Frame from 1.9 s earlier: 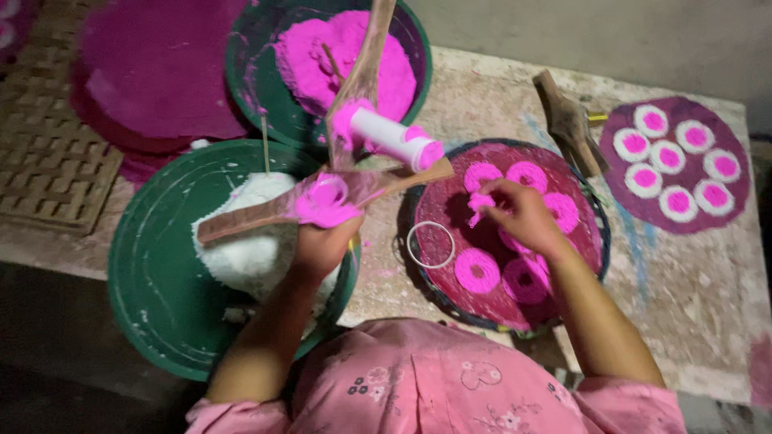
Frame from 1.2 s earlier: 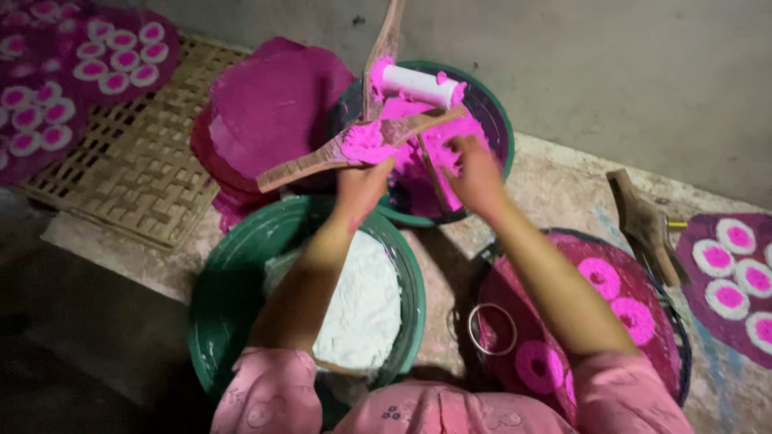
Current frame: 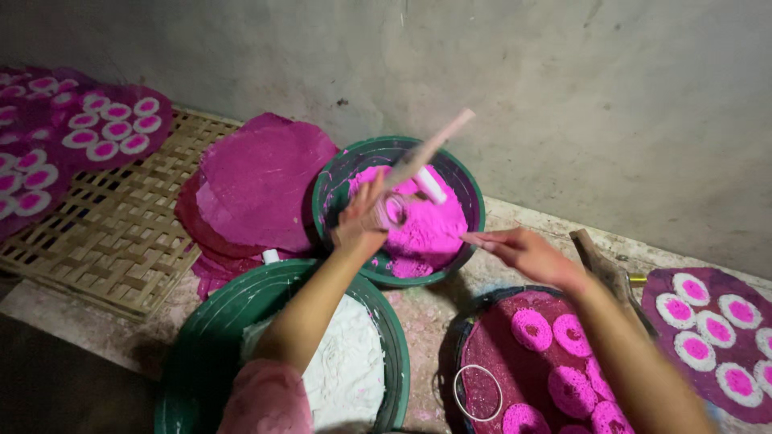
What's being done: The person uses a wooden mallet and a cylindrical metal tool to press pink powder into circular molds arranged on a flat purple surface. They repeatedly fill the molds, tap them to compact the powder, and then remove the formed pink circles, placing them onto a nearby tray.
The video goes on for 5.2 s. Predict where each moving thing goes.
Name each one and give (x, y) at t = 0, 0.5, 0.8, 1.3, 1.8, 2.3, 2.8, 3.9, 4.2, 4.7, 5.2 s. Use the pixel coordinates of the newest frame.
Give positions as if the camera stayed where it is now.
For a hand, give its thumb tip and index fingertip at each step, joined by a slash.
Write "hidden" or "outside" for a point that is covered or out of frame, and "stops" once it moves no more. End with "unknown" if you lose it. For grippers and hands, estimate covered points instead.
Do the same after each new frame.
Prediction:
wooden press with brass cylinder, pink-stained: (392, 210) (403, 230) (393, 211) (391, 206) (415, 235) (406, 235) (340, 172) outside (557, 418) outside outside
thin white ring mold: (478, 393) (478, 393) (478, 393) (478, 393) (478, 393) (478, 393) (478, 393) (478, 393) (473, 392) (466, 390) (505, 368)
flat wooden spatula, pink-stained: (478, 240) (442, 241) (443, 212) (435, 239) (444, 233) (438, 238) (444, 218) (425, 238) stops
left hand: (395, 205)/(384, 169) (419, 246)/(414, 213) (411, 219)/(398, 198) (410, 212)/(372, 169) (424, 240)/(424, 206) (418, 243)/(419, 208) (366, 187)/(366, 190) outside/(520, 433) outside/(542, 390) (452, 375)/(439, 370) (496, 351)/(487, 344)
right hand: (483, 247)/(468, 235) (477, 259)/(457, 237) (478, 256)/(462, 220) (444, 249)/(436, 226) (456, 249)/(449, 243) (476, 253)/(474, 251) (477, 229)/(468, 216) outside outside/(559, 403) outside outside

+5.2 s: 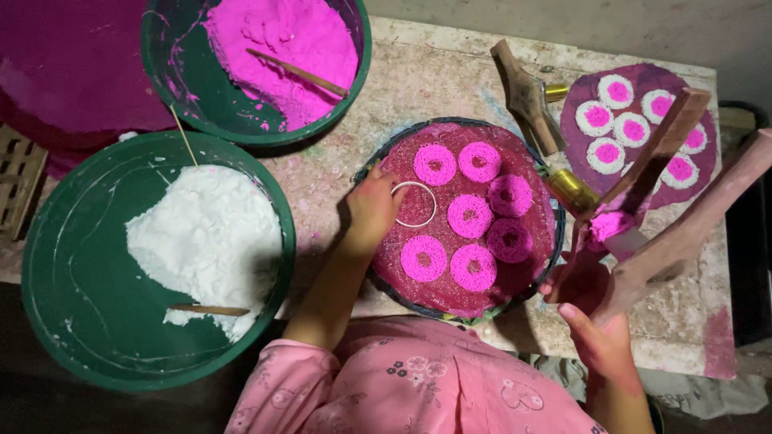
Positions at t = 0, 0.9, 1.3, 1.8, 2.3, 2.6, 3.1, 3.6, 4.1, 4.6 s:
wooden press with brass cylinder, pink-stained: (618, 229) (474, 203) (431, 186) (452, 179) (445, 189) (503, 158) (567, 199) (610, 237) (608, 236) (613, 233)
thin white ring mold: (413, 204) (420, 210) (420, 210) (420, 210) (420, 210) (420, 210) (428, 210) stops
left hand: (405, 190)/(396, 185) (380, 145)/(395, 129) (334, 144)/(353, 139) (366, 129)/(380, 131) (363, 143)/(374, 144) (406, 134)/(431, 132) (428, 236)/(441, 226) (432, 218)/(438, 215) (405, 230)/(426, 220) (441, 230)/(419, 168)
right hand: (561, 308)/(565, 270) (522, 215)/(507, 254) (462, 198)/(470, 235) (476, 197)/(487, 205) (468, 206)/(487, 232) (539, 177)/(532, 193) (621, 248)/(542, 231) (657, 293)/(574, 252) (655, 291)/(570, 252) (655, 286)/(576, 253)

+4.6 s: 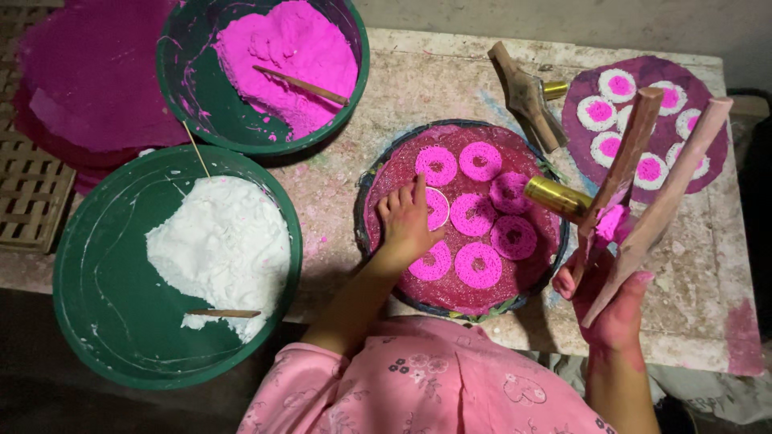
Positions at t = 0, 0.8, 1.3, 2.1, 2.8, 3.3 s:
wooden press with brass cylinder, pink-stained: (613, 224) (619, 278) (651, 281) hidden hidden hidden
wooden press with brass cylinder, white-stained: (526, 95) (526, 95) (529, 92) (325, 353) (141, 349) (170, 281)
thin white ring mold: (428, 210) (346, 276) (337, 275) stops
left hand: (445, 231)/(420, 170) (364, 291)/(324, 247) (363, 286)/(334, 254) (336, 385)/(348, 316) (154, 361)/(172, 329) (209, 294)/(202, 271)
right hand: (656, 274)/(577, 246) (597, 314)/(639, 330) (538, 122)/(564, 105) (386, 347)/(375, 295) (279, 344)/(292, 310) (146, 274)/(86, 235)

